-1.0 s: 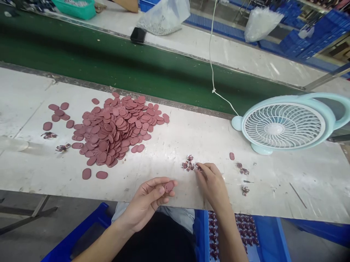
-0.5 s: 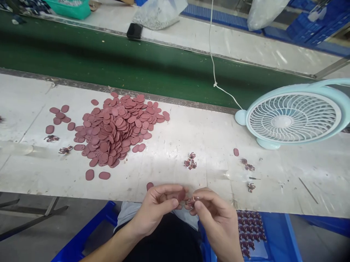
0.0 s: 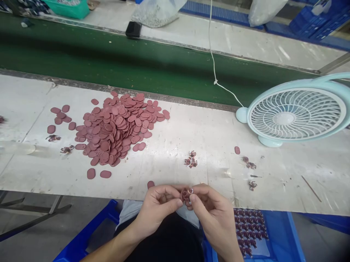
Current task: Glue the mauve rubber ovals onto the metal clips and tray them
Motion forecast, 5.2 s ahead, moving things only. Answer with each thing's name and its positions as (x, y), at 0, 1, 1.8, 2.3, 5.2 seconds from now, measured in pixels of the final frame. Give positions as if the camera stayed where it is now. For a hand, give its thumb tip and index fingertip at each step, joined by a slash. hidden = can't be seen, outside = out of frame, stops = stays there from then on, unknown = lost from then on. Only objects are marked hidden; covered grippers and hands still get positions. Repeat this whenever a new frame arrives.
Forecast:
left hand: (183, 201)/(182, 200) (182, 200)/(182, 202) (179, 195)/(178, 196) (179, 197)/(180, 196) (144, 174)/(150, 173)
right hand: (191, 196)/(188, 195) (190, 194)/(188, 191) (188, 194)/(185, 187) (189, 191)/(186, 188) (278, 230)/(275, 231)

